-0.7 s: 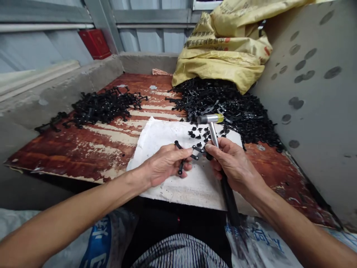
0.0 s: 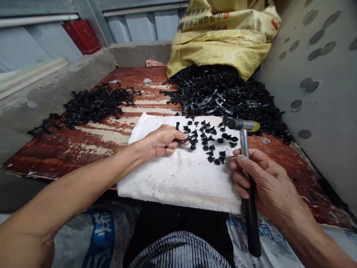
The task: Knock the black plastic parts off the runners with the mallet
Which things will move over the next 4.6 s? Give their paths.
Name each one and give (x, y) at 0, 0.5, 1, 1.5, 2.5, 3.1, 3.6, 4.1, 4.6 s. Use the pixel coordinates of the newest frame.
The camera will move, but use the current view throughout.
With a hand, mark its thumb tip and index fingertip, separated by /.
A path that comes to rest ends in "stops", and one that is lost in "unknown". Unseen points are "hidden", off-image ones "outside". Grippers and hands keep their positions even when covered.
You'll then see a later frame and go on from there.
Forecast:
mallet with yellow and black head: (246, 160) (246, 160) (246, 159) (228, 143) (241, 132) (253, 143) (253, 162) stops
black plastic cross-shaped linkage: (183, 138) (183, 138) (184, 138) (185, 138) (184, 139) (181, 141) (194, 155) stops
left hand: (187, 138)/(185, 139) (188, 137)/(186, 139) (188, 138)/(186, 137) (189, 140)/(183, 134) (187, 139)/(184, 137) (188, 135)/(180, 139) (200, 149)/(194, 154) stops
right hand: (234, 154)/(237, 156) (234, 155)/(238, 155) (233, 155)/(236, 154) (233, 154)/(221, 130) (237, 150)/(222, 122) (247, 148)/(240, 125) (250, 160)/(245, 144) stops

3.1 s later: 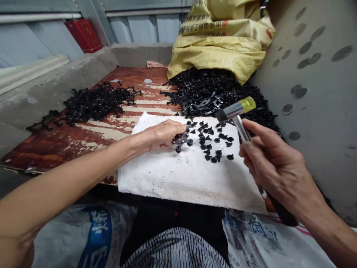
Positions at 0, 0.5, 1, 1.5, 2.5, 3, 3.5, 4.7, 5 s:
mallet with yellow and black head: (247, 141) (246, 160) (246, 159) (246, 159) (264, 147) (235, 149) (232, 161) (228, 172) (226, 179)
black plastic cross-shaped linkage: (181, 139) (192, 153) (193, 153) (193, 152) (194, 155) (199, 158) (199, 163) (192, 159) (190, 162)
left hand: (187, 133)/(179, 137) (198, 147)/(192, 151) (199, 146)/(192, 150) (198, 146)/(192, 151) (197, 147)/(191, 153) (210, 152)/(195, 157) (215, 160)/(198, 162) (197, 149)/(200, 155) unknown
right hand: (241, 146)/(235, 125) (244, 158)/(240, 143) (244, 157)/(239, 143) (244, 158)/(240, 143) (250, 159)/(245, 129) (227, 148)/(226, 152) (227, 155)/(225, 163) (219, 164)/(220, 172) (219, 165)/(216, 172)

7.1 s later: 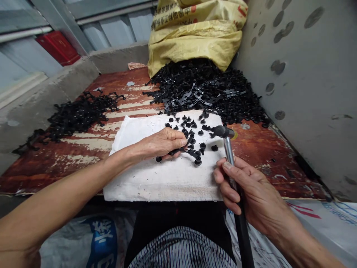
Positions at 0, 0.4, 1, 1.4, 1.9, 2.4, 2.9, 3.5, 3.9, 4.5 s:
mallet with yellow and black head: (231, 165) (231, 165) (221, 148) (212, 133) (212, 133) (213, 128) (235, 122) (236, 136) (241, 145) (242, 144)
black plastic cross-shaped linkage: (185, 150) (185, 149) (183, 149) (181, 148) (182, 147) (182, 147) (182, 148) (175, 146) hidden hidden
left hand: (187, 143)/(183, 152) (187, 143)/(183, 151) (187, 144)/(175, 151) (187, 144)/(175, 151) (185, 145)/(175, 149) (186, 144)/(175, 148) (186, 146)/(174, 150) (180, 140)/(169, 148) (103, 84)/(102, 84) (148, 91)/(146, 88)
right hand: (220, 162)/(223, 171) (220, 162)/(222, 171) (222, 157)/(212, 141) (228, 149)/(210, 128) (228, 152)/(207, 129) (232, 150)/(210, 126) (238, 145)/(222, 111) (230, 142)/(225, 120) (235, 140)/(231, 135) (240, 139)/(235, 135)

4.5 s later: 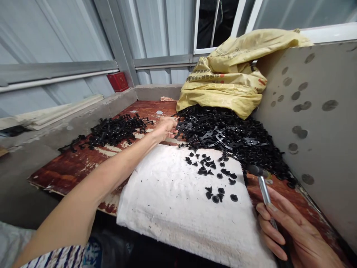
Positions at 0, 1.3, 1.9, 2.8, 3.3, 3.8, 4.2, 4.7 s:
mallet with yellow and black head: (268, 204) (233, 198) (235, 204) (253, 215) (260, 218) (254, 217) (261, 219) (259, 216)
black plastic cross-shaped linkage: hidden (209, 191) (184, 188) (186, 188) (191, 187) (190, 198) (188, 190) (189, 192)
left hand: (178, 126)/(177, 124) (200, 199)/(200, 207) (185, 187)/(181, 182) (185, 183)/(186, 181) (197, 186)/(195, 186) (195, 200)/(193, 193) (193, 193)/(190, 183) (198, 195)/(192, 187)
right hand: (267, 201)/(258, 189) (222, 200)/(226, 215) (247, 219)/(229, 195) (263, 235)/(246, 205) (270, 236)/(254, 208) (265, 238)/(248, 207) (274, 242)/(258, 211) (269, 238)/(254, 208)

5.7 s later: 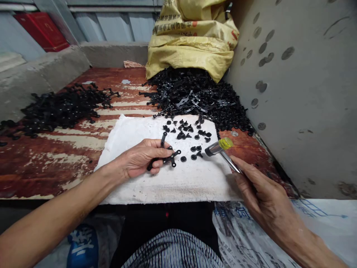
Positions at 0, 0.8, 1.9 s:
left hand: (175, 154)/(170, 149) (180, 156)/(173, 157) (176, 154)/(172, 157)

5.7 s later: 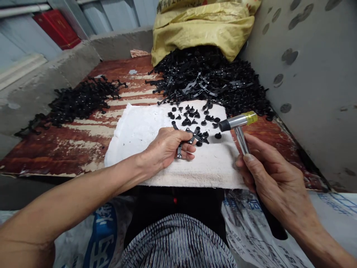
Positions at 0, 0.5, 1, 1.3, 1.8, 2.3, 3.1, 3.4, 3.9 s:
mallet with yellow and black head: (245, 150) (222, 142) (231, 148) (229, 143) (257, 140) (246, 149) (229, 147) (219, 141) (231, 151)
black plastic cross-shaped linkage: (185, 139) (185, 141) (183, 140) (184, 140) (184, 141) (180, 139) (176, 144) (178, 159) (181, 154)
left hand: (192, 137)/(193, 139) (191, 135)/(194, 138) (191, 136)/(193, 138) (191, 136)/(194, 139) (191, 137)/(194, 138) (186, 137)/(184, 133) (180, 134)/(178, 139) (186, 148)/(179, 155) (188, 145)/(179, 153)
right hand: (242, 155)/(239, 134) (228, 153)/(215, 131) (238, 160)/(226, 135) (246, 165)/(228, 134) (256, 162)/(247, 126) (245, 161)/(239, 132) (237, 160)/(223, 135) (231, 153)/(215, 135) (239, 166)/(223, 142)

